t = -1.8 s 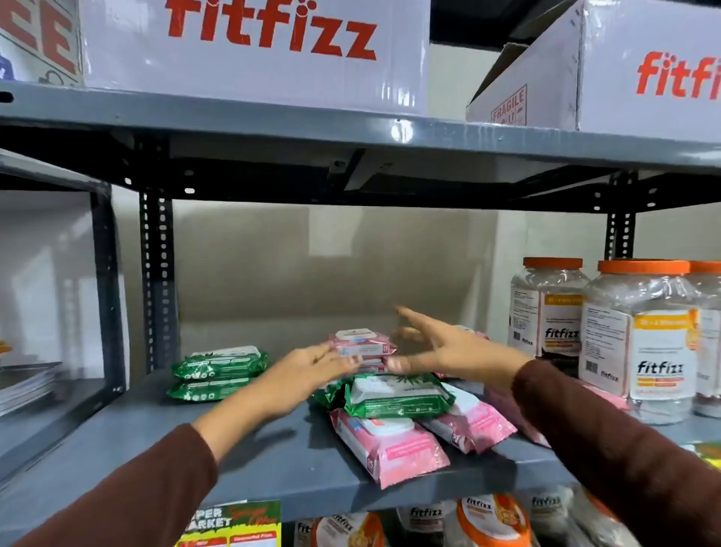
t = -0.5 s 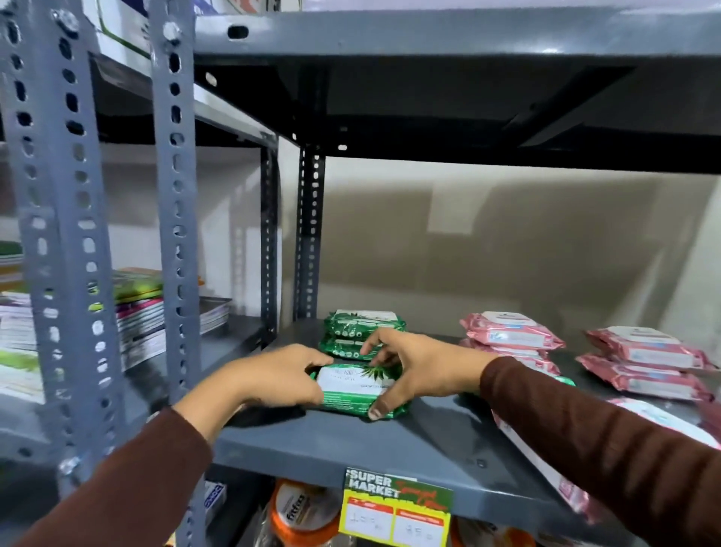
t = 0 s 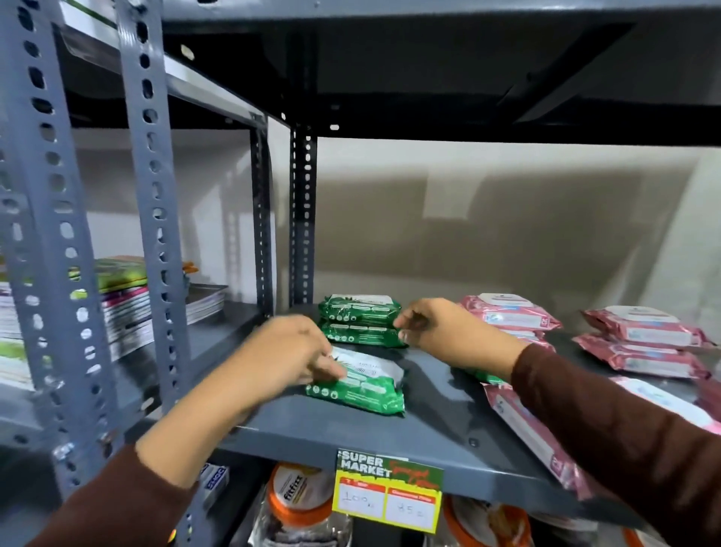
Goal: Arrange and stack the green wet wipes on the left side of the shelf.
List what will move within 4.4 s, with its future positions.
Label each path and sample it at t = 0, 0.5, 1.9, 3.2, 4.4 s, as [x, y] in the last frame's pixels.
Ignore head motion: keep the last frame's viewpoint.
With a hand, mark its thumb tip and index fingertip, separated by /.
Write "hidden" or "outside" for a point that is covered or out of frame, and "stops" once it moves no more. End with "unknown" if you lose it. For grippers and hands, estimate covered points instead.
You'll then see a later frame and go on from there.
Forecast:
green wet wipes pack: [487, 376] [487, 376] [520, 303] [354, 357] [351, 355]
left hand: [318, 355]/[333, 358] [337, 319]/[344, 340] [478, 301]/[474, 294] [334, 336]/[323, 334] [315, 264]/[327, 306]
right hand: [398, 335]/[394, 327] [394, 338]/[388, 342] [557, 313]/[548, 294] [387, 355]/[397, 359] [400, 342]/[374, 329]

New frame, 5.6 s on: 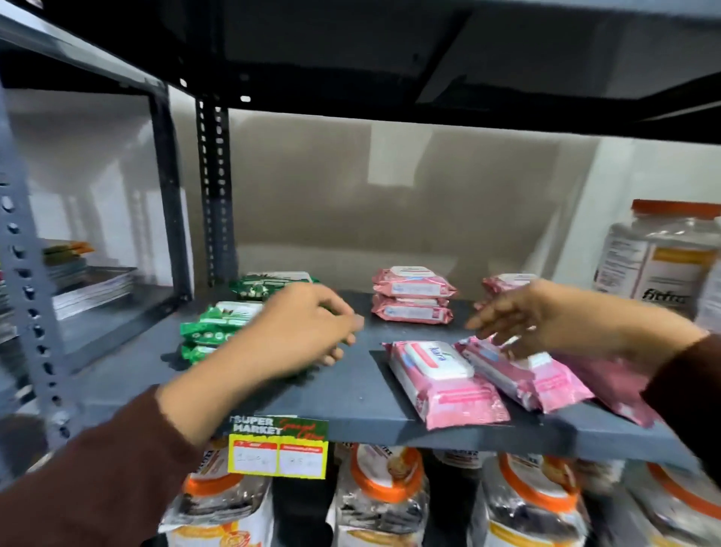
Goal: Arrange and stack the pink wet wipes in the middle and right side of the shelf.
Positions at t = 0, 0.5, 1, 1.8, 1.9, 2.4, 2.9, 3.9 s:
pink wet wipes pack: [443, 381] [430, 367] [424, 344] [428, 348] [428, 346] [454, 348] stops
pink wet wipes pack: [524, 374] [553, 386] [552, 381] [540, 392] [540, 392] [540, 392] [559, 387] [415, 317]
left hand: [365, 320]/[355, 323] [460, 366]/[431, 356] [403, 346]/[423, 329] [404, 305]/[393, 337] [398, 316]/[391, 338] [409, 309]/[405, 306] [528, 380]/[522, 389] [378, 311]/[392, 298]
right hand: [513, 358]/[472, 339] [509, 364]/[488, 360] [500, 362]/[501, 329] [431, 375]/[433, 329] [427, 373]/[431, 327] [537, 312]/[529, 315] [516, 364]/[510, 354] [446, 313]/[451, 320]

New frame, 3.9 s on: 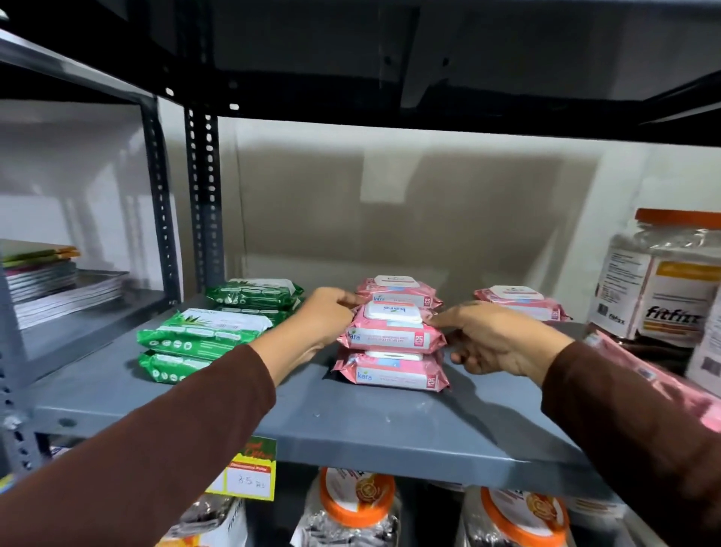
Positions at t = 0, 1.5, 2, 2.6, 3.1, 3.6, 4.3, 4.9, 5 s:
pink wet wipes pack: [392, 328] [400, 329] [399, 327] [414, 325] stops
pink wet wipes pack: [636, 370] [636, 370] [636, 370] [568, 370] [495, 391] [509, 399] [501, 401] [486, 412] [486, 409]
pink wet wipes pack: [699, 404] [699, 404] [699, 404] [699, 404] [699, 404] [686, 398] [634, 385] [561, 345] [552, 345]
left hand: [354, 321]/[371, 307] [327, 253]/[390, 325] [337, 258]/[385, 330] [362, 227]/[380, 252] [404, 234]/[435, 253] [521, 408]/[459, 375] [525, 401]/[472, 374] [488, 426]/[455, 390] [490, 423]/[457, 387]
right hand: [424, 325]/[430, 332] [496, 276]/[418, 299] [472, 280]/[407, 303] [548, 385]/[546, 348] [449, 473]/[456, 450] [619, 394]/[623, 363] [620, 341]/[607, 353] [562, 320]/[550, 316] [563, 321]/[562, 318]

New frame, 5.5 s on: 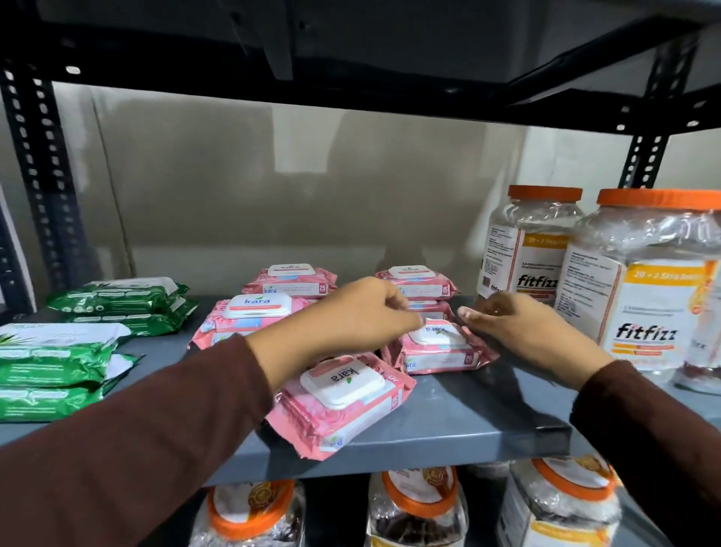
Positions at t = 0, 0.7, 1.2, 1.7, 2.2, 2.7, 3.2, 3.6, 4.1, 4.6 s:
pink wet wipes pack: [341, 400] [341, 400] [341, 400] [341, 400] [356, 401] [463, 298] [453, 325] [443, 324] [447, 325] [456, 330]
pink wet wipes pack: [442, 346] [461, 353] [438, 350] [435, 352] [447, 361] stops
left hand: [427, 319]/[408, 326] [440, 236]/[429, 303] [415, 252]/[402, 310] [407, 264]/[383, 310] [362, 442]/[345, 350] [457, 327]/[449, 255] [471, 268]/[434, 312] [414, 225]/[403, 273] [412, 301]/[422, 305] [434, 304]/[455, 322]
right hand: [457, 309]/[478, 339] [455, 379]/[447, 334] [473, 375]/[455, 340] [467, 353]/[469, 312] [409, 413]/[401, 383] [526, 326]/[508, 316] [470, 345]/[470, 303] [448, 338]/[452, 304] [485, 307]/[465, 302] [497, 306]/[463, 320]

